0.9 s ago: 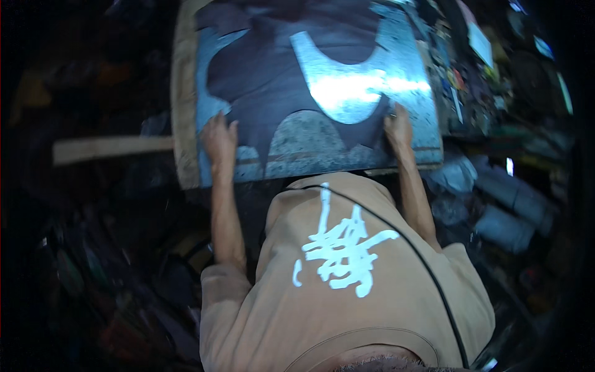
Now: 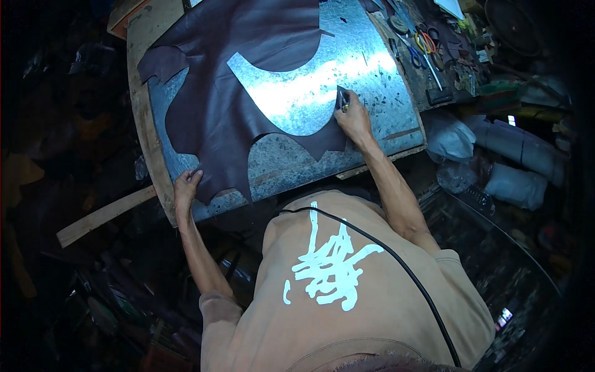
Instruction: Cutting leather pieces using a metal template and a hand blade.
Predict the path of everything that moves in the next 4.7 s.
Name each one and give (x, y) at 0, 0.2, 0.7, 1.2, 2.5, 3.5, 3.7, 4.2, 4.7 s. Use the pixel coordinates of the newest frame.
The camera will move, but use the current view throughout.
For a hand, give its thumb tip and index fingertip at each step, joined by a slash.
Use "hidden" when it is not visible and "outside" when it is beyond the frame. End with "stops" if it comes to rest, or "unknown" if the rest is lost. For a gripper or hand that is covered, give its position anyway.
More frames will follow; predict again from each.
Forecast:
dark brown leather hide: (212, 79) (229, 86) (243, 95) (231, 81) (241, 67) (242, 58) stops
small metal hand blade: (344, 102) (363, 109) (375, 122) (369, 123) (377, 129) (363, 60) (365, 52) (360, 55) (364, 51)
left hand: (198, 169)/(196, 171) (210, 181)/(207, 185) (180, 99)/(176, 99) (169, 45)/(165, 39) outside (285, 120)/(260, 91) unknown
right hand: (340, 110)/(348, 93) (356, 115)/(365, 97) (370, 128)/(376, 108) (364, 125)/(371, 107) (372, 130)/(377, 113) (364, 64)/(355, 50) (371, 56)/(363, 50) (364, 57)/(355, 47) (365, 53)/(360, 41)

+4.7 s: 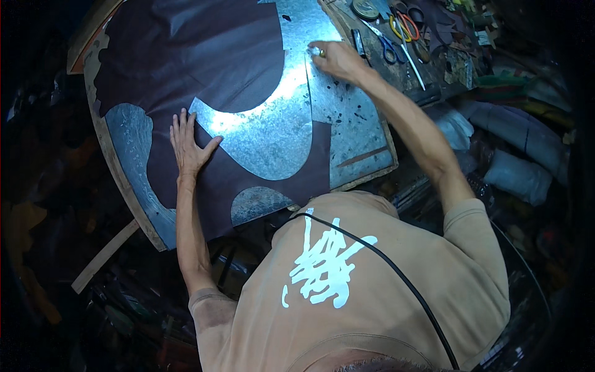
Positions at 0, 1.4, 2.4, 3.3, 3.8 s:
right hand: (318, 54)/(312, 39) (312, 66)/(307, 54) (315, 68)/(307, 57) (314, 62)/(305, 48) (312, 63)/(303, 48)

